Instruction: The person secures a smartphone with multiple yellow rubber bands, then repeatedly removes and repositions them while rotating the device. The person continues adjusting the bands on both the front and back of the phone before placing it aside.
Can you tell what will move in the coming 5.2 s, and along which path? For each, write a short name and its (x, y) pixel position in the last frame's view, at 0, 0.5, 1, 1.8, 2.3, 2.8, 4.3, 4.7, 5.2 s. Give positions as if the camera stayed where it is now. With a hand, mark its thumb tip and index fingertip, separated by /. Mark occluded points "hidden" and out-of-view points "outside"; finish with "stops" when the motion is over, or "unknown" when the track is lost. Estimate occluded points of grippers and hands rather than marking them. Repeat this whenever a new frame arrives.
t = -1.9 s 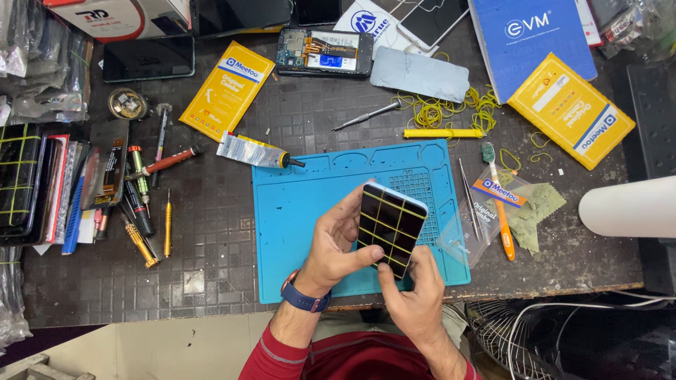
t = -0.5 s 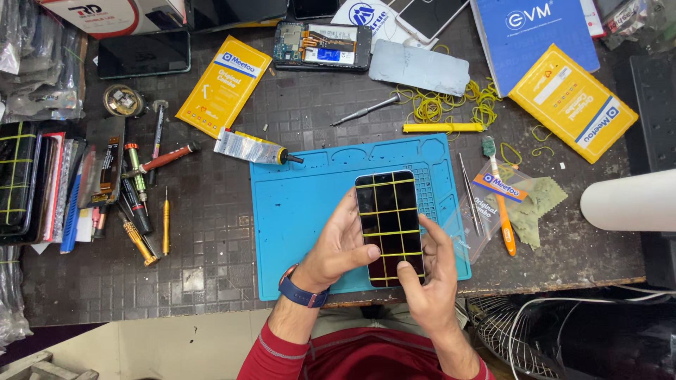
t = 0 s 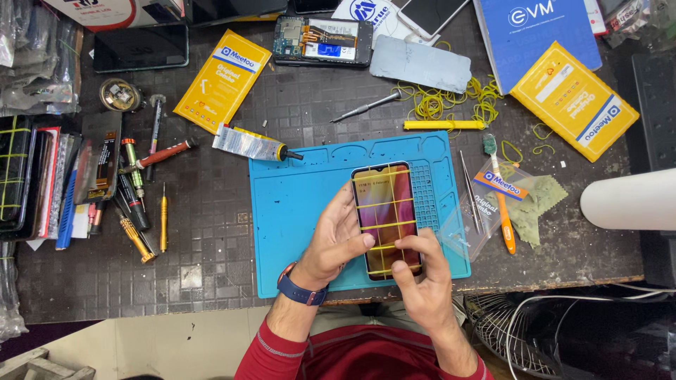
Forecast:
light blue smartphone wrapped in yellow rubber bands: (387, 221) (374, 226) (371, 226) (374, 229) (372, 230) (379, 231) (376, 226) (375, 227) (381, 226)
left hand: (372, 240)/(372, 176) (342, 194)/(358, 179) (333, 187)/(356, 174) (347, 195)/(363, 184) (345, 193)/(364, 182) (368, 215)/(368, 174) (362, 211)/(362, 169) (356, 211)/(363, 171) (365, 226)/(368, 167)
right hand: (394, 262)/(401, 243) (388, 263)/(404, 231) (409, 252)/(413, 222) (416, 249)/(413, 215) (416, 249)/(411, 215) (381, 251)/(399, 223) (393, 268)/(402, 211) (400, 249)/(402, 213) (395, 265)/(404, 214)

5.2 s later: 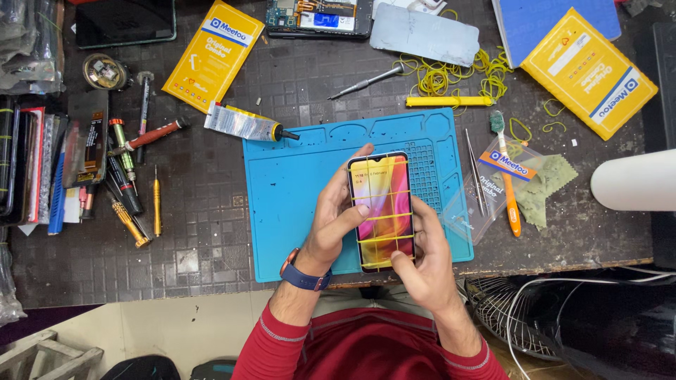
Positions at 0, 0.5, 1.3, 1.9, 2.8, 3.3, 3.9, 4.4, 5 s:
light blue smartphone wrapped in yellow rubber bands: (382, 211) (382, 212) (384, 212) (370, 215) (378, 231) stops
left hand: (366, 211)/(369, 149) (368, 213)/(370, 149) (369, 219)/(370, 150) (372, 200)/(399, 169) (370, 215)/(413, 202) (377, 218)/(415, 206) (374, 221)/(414, 201) (377, 222)/(415, 204) (386, 222)/(417, 206)
right hand: (397, 251)/(406, 198) (401, 235)/(405, 198) (397, 250)/(407, 202) (403, 250)/(399, 215) (424, 192)/(418, 179) (430, 180)/(437, 178) (439, 174)/(439, 172) (429, 192)/(414, 178) (430, 196)/(423, 187)

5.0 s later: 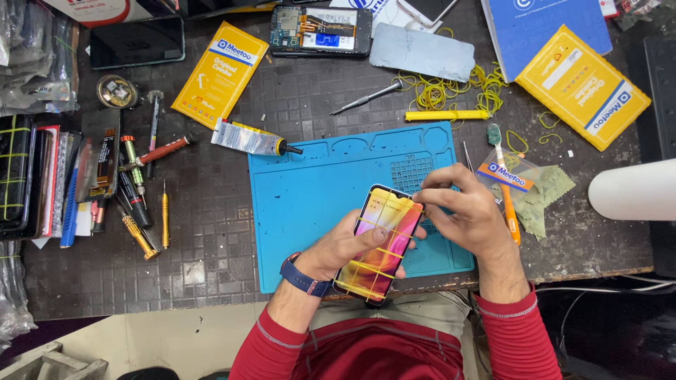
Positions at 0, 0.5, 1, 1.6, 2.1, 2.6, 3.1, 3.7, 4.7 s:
light blue smartphone wrapped in yellow rubber bands: (379, 244) (379, 246) (379, 245) (368, 229) (351, 216) (341, 209) (343, 210) (345, 211) (380, 211)
left hand: (383, 231)/(415, 216) (388, 233)/(415, 221) (390, 233)/(417, 221) (366, 227)/(395, 188) (338, 204)/(367, 166) (315, 190)/(347, 159) (300, 188)/(348, 156) (303, 191)/(345, 161) (370, 212)/(354, 165)
right hand: (427, 206)/(420, 197) (427, 208)/(422, 200) (427, 206)/(422, 198) (426, 196)/(433, 188) (419, 200)/(426, 188) (417, 199)/(424, 191) (415, 195)/(425, 180) (340, 263)/(379, 204) (407, 265)/(389, 209)

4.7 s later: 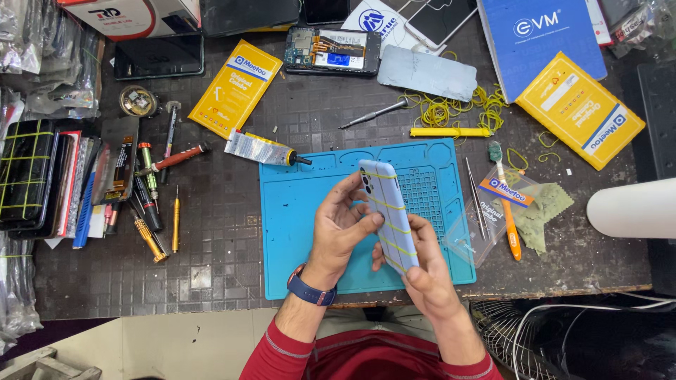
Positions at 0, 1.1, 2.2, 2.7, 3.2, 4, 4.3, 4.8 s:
light blue smartphone wrapped in yellow rubber bands: (390, 218) (417, 219) (406, 232) (405, 235) (404, 236) (378, 231) (376, 233) (351, 220)
left hand: (380, 220)/(365, 174) (387, 232)/(378, 179) (384, 239)/(379, 184) (383, 240)/(381, 185) (385, 240)/(383, 186) (374, 240)/(390, 187) (388, 234)/(394, 196) (341, 203)/(358, 175)
right hand: (416, 270)/(398, 218) (464, 266)/(396, 226) (436, 289)/(390, 226) (433, 293)/(390, 230) (426, 295)/(397, 223) (357, 282)/(417, 235) (393, 284)/(428, 233) (397, 266)/(407, 255)

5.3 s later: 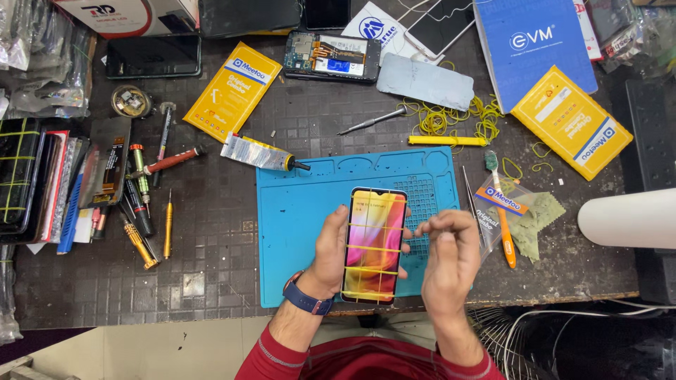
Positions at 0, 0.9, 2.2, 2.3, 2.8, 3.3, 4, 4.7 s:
light blue smartphone wrapped in yellow rubber bands: (373, 246) (378, 256) (308, 218) (303, 219) (304, 217) (323, 214) (323, 219) (332, 224)
left hand: (341, 204)/(396, 207) (350, 208)/(407, 226) (255, 242)/(284, 180) (253, 247)/(281, 182) (253, 238)/(282, 179) (263, 206)/(312, 172) (264, 207)/(319, 172) (275, 195)/(340, 168)
right hand: (441, 233)/(437, 228) (418, 174)/(406, 203) (459, 183)/(426, 194) (459, 183)/(426, 194) (463, 184)/(427, 196) (459, 184)/(428, 196) (375, 231)/(369, 206) (357, 292)/(358, 205)

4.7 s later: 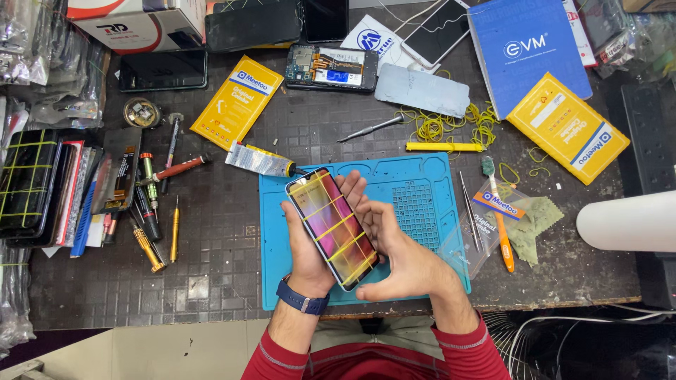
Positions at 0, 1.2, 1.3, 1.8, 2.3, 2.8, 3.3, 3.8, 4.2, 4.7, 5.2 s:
light blue smartphone wrapped in yellow rubber bands: (333, 228) (382, 196) (372, 197) (355, 208) (323, 208) (324, 217) (347, 201) (362, 212) stops
left hand: (277, 200)/(340, 174) (357, 217)/(361, 181) (368, 227)/(357, 179) (367, 235)/(358, 182) (292, 229)/(361, 184) (321, 244)/(346, 187) (331, 224)/(341, 178) (336, 209)/(366, 184) (334, 207)/(368, 187) stops
right hand: (357, 295)/(358, 210) (421, 228)/(396, 181) (415, 238)/(387, 184) (416, 253)/(366, 200) (486, 224)/(425, 204) (476, 222)/(424, 207) (428, 219)/(388, 200) (440, 195)/(402, 198) (441, 193)/(403, 198) (438, 194)/(402, 200) (424, 196)/(397, 198)

